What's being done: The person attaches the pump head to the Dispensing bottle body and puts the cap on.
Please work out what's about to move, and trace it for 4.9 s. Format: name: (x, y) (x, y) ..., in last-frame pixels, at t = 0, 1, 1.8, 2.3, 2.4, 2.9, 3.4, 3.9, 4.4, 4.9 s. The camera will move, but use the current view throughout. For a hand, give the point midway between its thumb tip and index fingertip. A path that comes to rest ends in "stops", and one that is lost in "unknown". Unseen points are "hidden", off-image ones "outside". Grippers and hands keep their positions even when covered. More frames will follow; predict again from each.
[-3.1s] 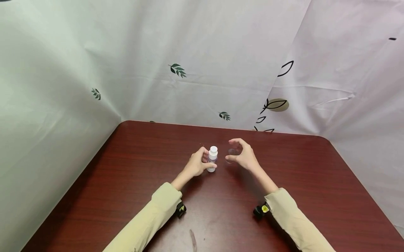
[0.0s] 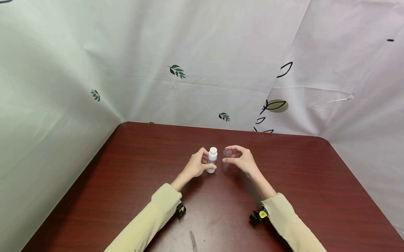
clear plastic cap: (227, 156) (226, 149) (222, 143) (220, 141) (219, 142) (215, 145) (214, 149) (214, 151) stops
right hand: (222, 155) (222, 147) (218, 140) (215, 138) (214, 139) (211, 142) (211, 146) (211, 149) (209, 152) (209, 153)

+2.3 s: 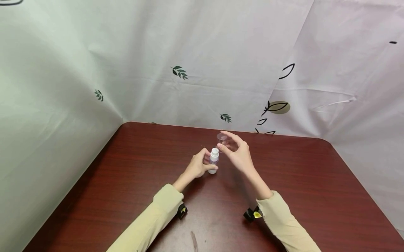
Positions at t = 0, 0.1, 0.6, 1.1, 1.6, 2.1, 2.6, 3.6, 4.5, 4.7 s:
clear plastic cap: (222, 142) (221, 143) (217, 146) (216, 150) (216, 152) (215, 154) stops
right hand: (217, 139) (216, 140) (213, 143) (212, 147) (213, 150) (211, 153) stops

